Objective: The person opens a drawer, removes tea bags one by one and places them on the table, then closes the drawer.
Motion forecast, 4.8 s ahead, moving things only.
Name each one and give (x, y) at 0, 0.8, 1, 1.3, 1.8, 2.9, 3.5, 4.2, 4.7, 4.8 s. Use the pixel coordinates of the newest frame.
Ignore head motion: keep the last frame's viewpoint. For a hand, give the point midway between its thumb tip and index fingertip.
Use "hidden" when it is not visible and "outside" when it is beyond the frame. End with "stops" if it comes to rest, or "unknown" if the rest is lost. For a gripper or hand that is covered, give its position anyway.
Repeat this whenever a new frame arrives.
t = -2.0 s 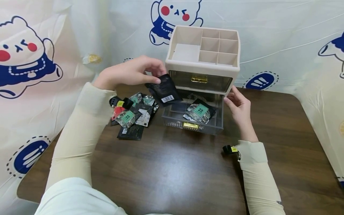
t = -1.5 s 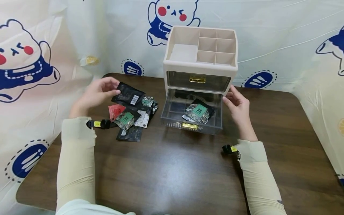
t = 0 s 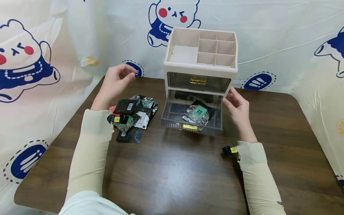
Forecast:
green-label tea bag: (199, 112) (199, 112) (199, 112) (199, 112) (199, 112) (192, 115) stops
left hand: (129, 73) (180, 59) (199, 75) (214, 95) (210, 107) (204, 109) (202, 105) (190, 109) stops

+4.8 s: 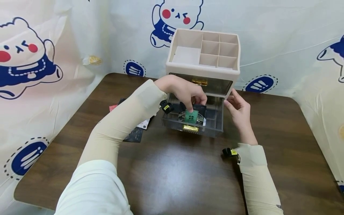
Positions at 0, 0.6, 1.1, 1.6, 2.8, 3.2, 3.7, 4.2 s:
green-label tea bag: (192, 115) (188, 100) (158, 90) (140, 96) (135, 112) stops
left hand: (191, 110) (183, 93) (149, 83) (130, 92) (140, 95) (158, 89) (196, 98) (206, 108)

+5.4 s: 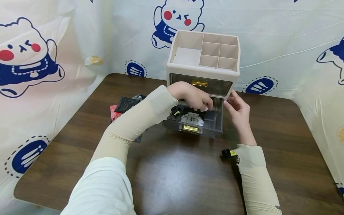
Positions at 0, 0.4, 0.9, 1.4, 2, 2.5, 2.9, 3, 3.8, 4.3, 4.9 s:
black tea bag with white label: (193, 118) (193, 117) (190, 117) (187, 111) (145, 100) (128, 109) (128, 114) stops
left hand: (205, 110) (199, 111) (194, 109) (189, 101) (134, 90) (115, 101) (116, 107) (118, 106) (156, 105) (181, 129) (182, 125)

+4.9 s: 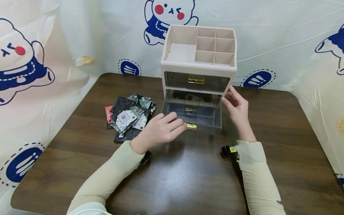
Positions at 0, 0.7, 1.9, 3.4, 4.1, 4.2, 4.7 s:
translucent drawer with gold handle: (191, 119) (192, 109) (193, 97) stops
translucent drawer with gold handle: (191, 109) (191, 109) (191, 109) (192, 111) (191, 121) (190, 123) (191, 130)
left hand: (179, 125) (182, 115) (185, 96) (185, 107) (185, 121) (185, 125) (186, 134)

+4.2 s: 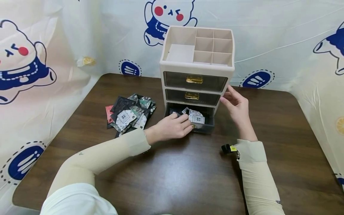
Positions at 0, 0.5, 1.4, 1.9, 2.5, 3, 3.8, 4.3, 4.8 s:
translucent drawer with gold handle: (189, 122) (189, 129) stops
black tea bag with white label: (197, 118) (197, 118) (197, 118) (197, 118) (197, 123) (197, 123) (197, 125) (197, 121) (190, 118)
left hand: (184, 125) (185, 133) (191, 119) (202, 114) (200, 120) (201, 117) (199, 122) (195, 117) (187, 114)

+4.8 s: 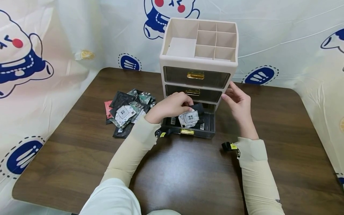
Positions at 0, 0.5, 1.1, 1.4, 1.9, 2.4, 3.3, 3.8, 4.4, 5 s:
black tea bag with white label: (190, 116) (172, 112) (152, 102) (144, 102) (138, 104) (135, 108) stops
left hand: (188, 111) (168, 105) (142, 96) (134, 95) (126, 99) (131, 92) (176, 100) (196, 113) (195, 115) (199, 115)

